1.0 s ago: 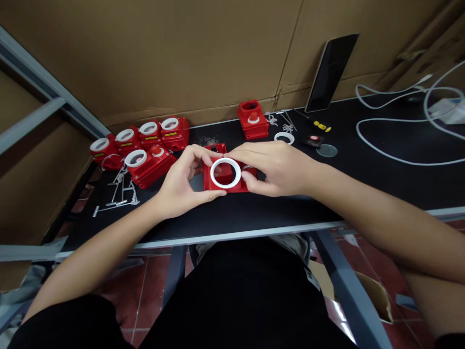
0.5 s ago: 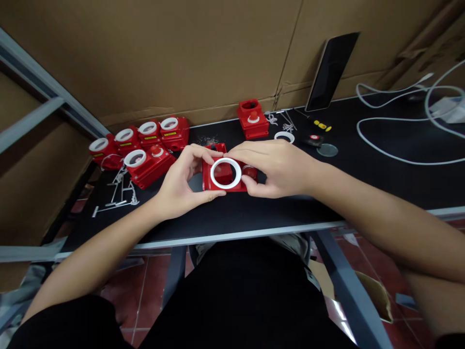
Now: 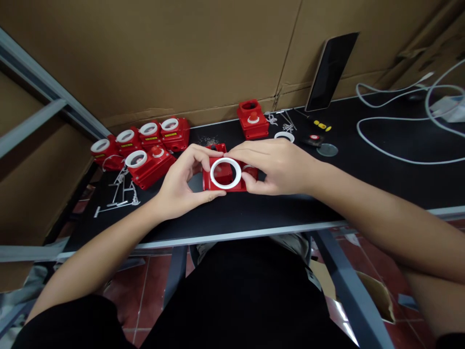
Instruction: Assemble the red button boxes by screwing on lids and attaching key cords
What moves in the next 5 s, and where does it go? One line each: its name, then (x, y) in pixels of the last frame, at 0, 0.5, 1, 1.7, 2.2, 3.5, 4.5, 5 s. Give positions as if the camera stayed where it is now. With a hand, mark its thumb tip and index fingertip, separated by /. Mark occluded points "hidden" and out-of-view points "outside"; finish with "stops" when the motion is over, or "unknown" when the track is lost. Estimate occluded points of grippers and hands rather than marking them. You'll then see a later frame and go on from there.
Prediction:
left hand: (229, 202)/(208, 174) (230, 204)/(208, 171) (229, 203)/(209, 173) (230, 206)/(213, 173) (229, 204)/(211, 170) (228, 198)/(209, 164) (227, 197)/(211, 166) (227, 197)/(217, 161)
right hand: (242, 174)/(225, 164) (243, 174)/(224, 163) (240, 169)/(225, 164) (241, 170)/(228, 167) (242, 180)/(226, 166) (231, 185)/(222, 161) unknown

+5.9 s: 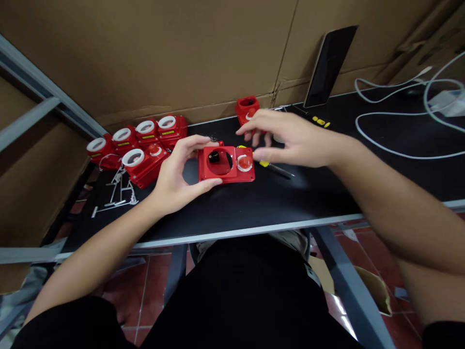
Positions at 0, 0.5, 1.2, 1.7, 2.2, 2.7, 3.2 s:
red box lid with button: (229, 165) (227, 150) (225, 152) (230, 165) (227, 159) stops
red box base: (212, 160) (212, 160) (224, 173) (225, 178) (223, 172) stops
left hand: (224, 187)/(210, 143) (215, 175)/(200, 132) (210, 174)/(203, 140) (214, 179)/(209, 150) (210, 167)/(210, 145) (212, 181)/(208, 170) (223, 188)/(208, 153)
right hand: (249, 157)/(237, 139) (242, 164)/(228, 140) (234, 166)/(232, 146) (233, 191)/(227, 146) (229, 179)/(226, 149) (226, 189)/(230, 159) (229, 182)/(221, 155)

